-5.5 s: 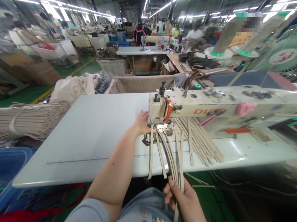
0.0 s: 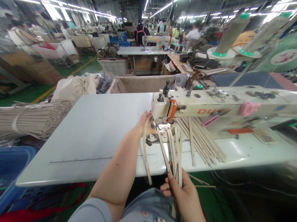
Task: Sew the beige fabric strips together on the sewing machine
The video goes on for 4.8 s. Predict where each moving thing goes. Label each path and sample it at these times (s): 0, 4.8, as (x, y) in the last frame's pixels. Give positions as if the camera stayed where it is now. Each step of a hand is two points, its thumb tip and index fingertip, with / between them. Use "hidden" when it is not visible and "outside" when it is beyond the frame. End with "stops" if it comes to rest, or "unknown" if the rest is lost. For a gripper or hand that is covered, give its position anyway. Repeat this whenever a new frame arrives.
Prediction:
bunch of beige fabric strips: (174, 160) (161, 141)
pile of flat beige fabric strips: (202, 142) (197, 134)
right hand: (168, 169)/(169, 167) (193, 144)/(201, 141)

